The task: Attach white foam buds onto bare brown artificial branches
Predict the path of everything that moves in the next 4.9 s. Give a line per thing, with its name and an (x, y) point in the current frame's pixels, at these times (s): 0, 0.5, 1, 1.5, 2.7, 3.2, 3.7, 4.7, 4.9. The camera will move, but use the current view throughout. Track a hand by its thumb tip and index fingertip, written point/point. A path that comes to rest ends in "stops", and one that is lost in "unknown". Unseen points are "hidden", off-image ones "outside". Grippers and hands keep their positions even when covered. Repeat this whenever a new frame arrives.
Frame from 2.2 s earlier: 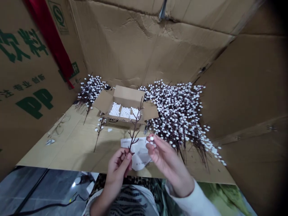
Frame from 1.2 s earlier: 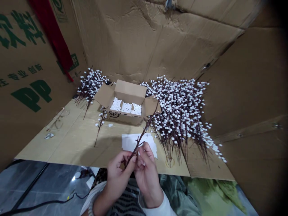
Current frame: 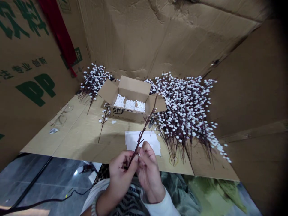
brown artificial branch: (141, 136) (140, 135) (135, 133) (140, 136) (149, 150) (152, 151) (152, 151) (132, 138) (130, 138)
white foam bud: (140, 155) (142, 153) (139, 151) (141, 153) hidden hidden hidden (132, 167) (132, 165)
white foam bud: hidden hidden (145, 147) (151, 152) (147, 160) (147, 162) (146, 161) (124, 157) (123, 158)
white foam bud: hidden hidden (146, 154) (158, 149) (160, 171) (159, 172) (159, 172) (165, 159) (165, 164)
left hand: (136, 156)/(137, 161) (139, 153)/(138, 157) (135, 150)/(137, 147) (135, 153)/(139, 148) (137, 158)/(142, 153) (139, 159)/(143, 156) (140, 159)/(143, 156) (131, 156)/(131, 162) (130, 154)/(133, 152)
right hand: (141, 148)/(144, 156) (144, 147)/(144, 154) (144, 146)/(147, 143) (151, 149)/(152, 150) (146, 162)/(144, 159) (146, 162)/(144, 162) (145, 163)/(142, 162) (165, 149)/(163, 141) (168, 151)/(163, 154)

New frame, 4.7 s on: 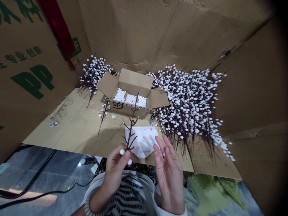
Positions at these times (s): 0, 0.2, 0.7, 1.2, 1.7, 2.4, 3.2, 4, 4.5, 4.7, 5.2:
brown artificial branch: (130, 133) (129, 133) (136, 136) (140, 140) (145, 144) (141, 140) (141, 144) (122, 137) (120, 138) (119, 138) (138, 153)
white foam bud: (122, 152) (121, 152) (126, 158) (129, 162) (131, 165) (129, 163) (132, 154) hidden hidden hidden hidden
white foam bud: (164, 155) (164, 160) (146, 153) (145, 151) (145, 152) (142, 152) (145, 149) (120, 153) (116, 152) (116, 152) (129, 166)
left hand: (129, 151)/(129, 158) (128, 149)/(132, 147) (135, 152)/(138, 151) (133, 153)/(138, 155) (135, 155)/(140, 154) (134, 154)/(140, 154) (138, 154)/(137, 139) (114, 147)/(117, 146) (112, 144)/(117, 149) (111, 143)/(115, 147) (126, 152)/(128, 161)
right hand: (165, 146)/(163, 137) (168, 148)/(163, 150) (143, 155)/(147, 148) (142, 153)/(145, 151) (144, 154)/(145, 151) (141, 155)/(143, 152) (145, 152)/(144, 149) (134, 98)/(133, 93) (129, 102)/(129, 99) (127, 96)/(128, 96) (152, 104)/(152, 105)

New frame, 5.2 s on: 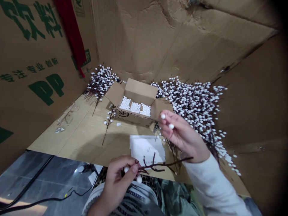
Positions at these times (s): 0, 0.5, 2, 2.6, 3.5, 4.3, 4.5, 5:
brown artificial branch: (148, 166) (174, 189) (171, 186) (166, 178) (165, 175) stops
white foam bud: (140, 179) (154, 200) (156, 194) (153, 187) (152, 185) (150, 186) stops
white foam bud: (163, 116) (158, 170) (152, 171) (150, 168) (150, 166) stops
white foam bud: (171, 126) (166, 178) (167, 167) (158, 165) (156, 166) (154, 169) (153, 168) (152, 166)
left hand: (137, 164)/(138, 174) (160, 177)/(161, 193) (157, 176)/(157, 188) (152, 172)/(152, 186) (150, 170)/(151, 184) (148, 169)/(149, 184) (149, 170)/(148, 186) (149, 169)/(148, 184)
right hand: (163, 117)/(162, 117) (159, 170)/(157, 167) (163, 153)/(159, 160) (157, 156)/(156, 164) (156, 156)/(156, 164) (151, 161)/(156, 166) stops

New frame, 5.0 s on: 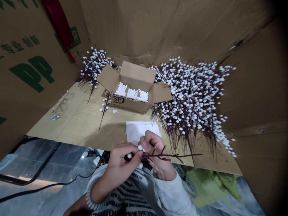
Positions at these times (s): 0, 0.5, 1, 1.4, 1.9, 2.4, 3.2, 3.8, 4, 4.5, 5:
brown artificial branch: (154, 155) (154, 149) (139, 145) (124, 133) (125, 134) (144, 144) (102, 141) (150, 166) (151, 167) stops
white foam bud: (140, 165) (142, 160) (137, 156) (124, 150) (125, 152) hidden hidden hidden hidden hidden hidden
white foam bud: (140, 147) (139, 144) (130, 141) (114, 139) (115, 141) hidden hidden hidden hidden hidden hidden
white foam bud: (144, 147) (144, 146) (134, 144) (118, 138) (119, 141) hidden hidden hidden hidden hidden hidden
white foam bud: hidden hidden hidden hidden (140, 81) (158, 117) (163, 133) (145, 153) (147, 156) stops
left hand: (140, 150)/(139, 163) (141, 150)/(142, 156) (135, 149)/(133, 140) (123, 141)/(117, 130) (127, 140)/(125, 140) (142, 146)/(143, 153) (105, 142)/(109, 148) (146, 165)/(141, 179) (148, 164)/(142, 180) (150, 160)/(142, 176) (149, 160)/(141, 178)
right hand: (142, 142)/(148, 148) (153, 130)/(152, 136) (141, 82)/(139, 80) (129, 97)/(128, 94) (139, 82)/(138, 79) (156, 120)/(158, 116) (165, 133)/(164, 132) (143, 154)/(145, 150) (146, 157)/(148, 154) (149, 159)/(153, 156) (146, 158)/(149, 158)

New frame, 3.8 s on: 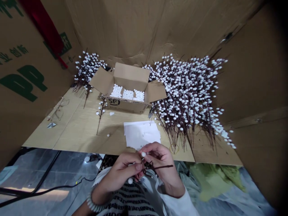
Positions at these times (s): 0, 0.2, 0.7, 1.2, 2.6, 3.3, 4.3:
brown artificial branch: (148, 167) (150, 167) (151, 166) (151, 166) (145, 152) (142, 149) (140, 150)
white foam bud: (144, 154) (145, 157) (147, 156) (146, 156) hidden (153, 143) (149, 149)
left hand: (144, 166)/(140, 181) (145, 166)/(142, 182) (147, 161)/(141, 178) (147, 161)/(141, 180) (144, 152)/(143, 156) (144, 152)/(142, 154) (142, 151)/(140, 155)
right hand: (142, 156)/(143, 151) (144, 158)/(146, 154) (147, 160)/(151, 157) (145, 159)/(147, 158) (151, 150)/(151, 148) (153, 144)/(154, 142) (149, 151)/(149, 149)

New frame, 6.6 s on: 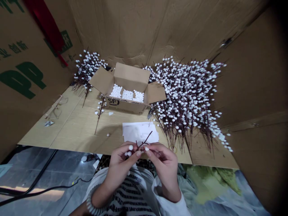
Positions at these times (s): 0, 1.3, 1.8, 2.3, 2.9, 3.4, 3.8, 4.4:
brown artificial branch: (138, 149) (138, 150) (138, 149) (138, 149) (140, 150) (146, 150) (146, 149) (92, 144)
white foam bud: (147, 149) (146, 151) (146, 151) (146, 150) (150, 152) (158, 153) (158, 151) hidden
left hand: (143, 151)/(138, 153) (141, 150)/(137, 156) (141, 150)/(138, 156) (141, 150)/(138, 157) (143, 152)/(139, 156) (149, 153)/(145, 159) (150, 151)/(148, 156) (97, 147)/(92, 148)
right hand: (145, 150)/(145, 148) (145, 152)/(145, 153) (145, 152)/(145, 152) (145, 152)/(144, 153) (149, 153)/(148, 151) (155, 154)/(156, 151) (155, 152)/(155, 152) (117, 139)/(113, 138)

